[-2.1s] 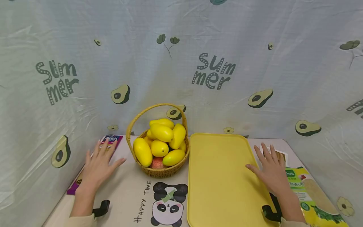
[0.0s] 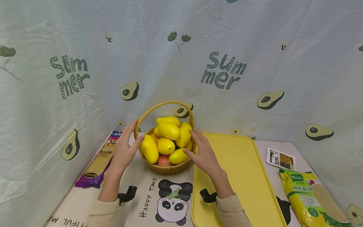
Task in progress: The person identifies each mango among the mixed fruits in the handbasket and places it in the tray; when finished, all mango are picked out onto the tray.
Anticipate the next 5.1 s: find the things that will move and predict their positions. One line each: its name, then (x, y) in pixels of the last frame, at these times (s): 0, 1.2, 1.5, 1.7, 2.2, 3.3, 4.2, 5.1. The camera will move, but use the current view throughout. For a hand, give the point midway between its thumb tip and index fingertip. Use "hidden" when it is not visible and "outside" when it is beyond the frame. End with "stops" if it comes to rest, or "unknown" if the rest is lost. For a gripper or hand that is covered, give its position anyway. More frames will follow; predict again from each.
yellow mango: (169, 131) (166, 129) (166, 130) (167, 130) (171, 129) (201, 132) (207, 137) (207, 144)
right hand: (184, 140) (164, 129) (164, 129) (164, 129) (169, 129) (199, 133) (204, 137) (205, 145)

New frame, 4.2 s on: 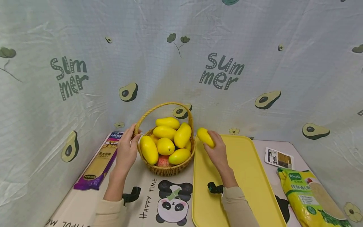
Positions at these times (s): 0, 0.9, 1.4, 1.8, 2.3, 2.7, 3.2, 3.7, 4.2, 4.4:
right hand: (204, 137) (204, 145) (202, 145) (202, 144) (201, 144) (198, 140) (190, 139) (177, 144) (167, 148) (161, 148)

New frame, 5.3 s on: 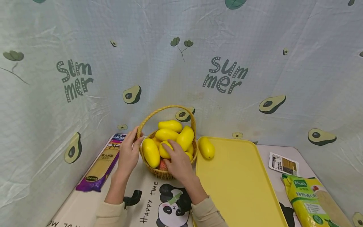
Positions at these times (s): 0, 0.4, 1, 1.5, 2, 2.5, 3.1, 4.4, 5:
yellow mango: (166, 149) (166, 148) (168, 146) (178, 142) (186, 139) (197, 136) (210, 135) (221, 143) (221, 146)
right hand: (161, 152) (162, 151) (166, 149) (175, 145) (185, 141) (195, 138) (209, 137) (219, 143) (219, 146)

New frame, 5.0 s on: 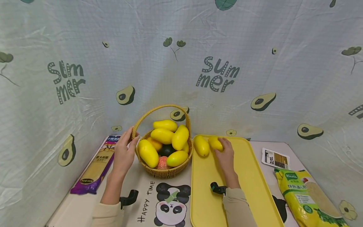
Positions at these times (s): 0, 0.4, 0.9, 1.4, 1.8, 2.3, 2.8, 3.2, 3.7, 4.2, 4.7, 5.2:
right hand: (214, 144) (213, 145) (213, 145) (213, 145) (210, 143) (204, 143) (199, 144) (193, 144) (178, 150) (169, 157) (167, 159) (170, 156)

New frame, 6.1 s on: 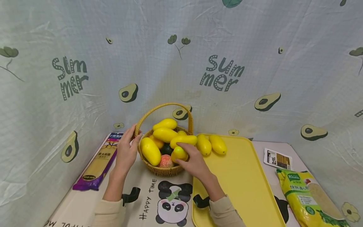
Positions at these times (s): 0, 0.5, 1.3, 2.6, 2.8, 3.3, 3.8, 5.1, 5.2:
yellow mango: (180, 154) (180, 153) (198, 142) (237, 141) (237, 144) (236, 147) (236, 145) (233, 145) (233, 145)
right hand: (173, 152) (175, 152) (196, 141) (234, 138) (235, 141) (234, 143) stops

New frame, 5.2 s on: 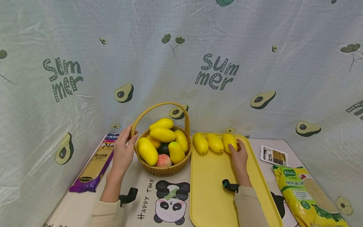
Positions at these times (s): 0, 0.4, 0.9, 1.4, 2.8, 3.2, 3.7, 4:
right hand: (231, 142) (232, 141) (231, 140) (222, 137) (172, 149) stops

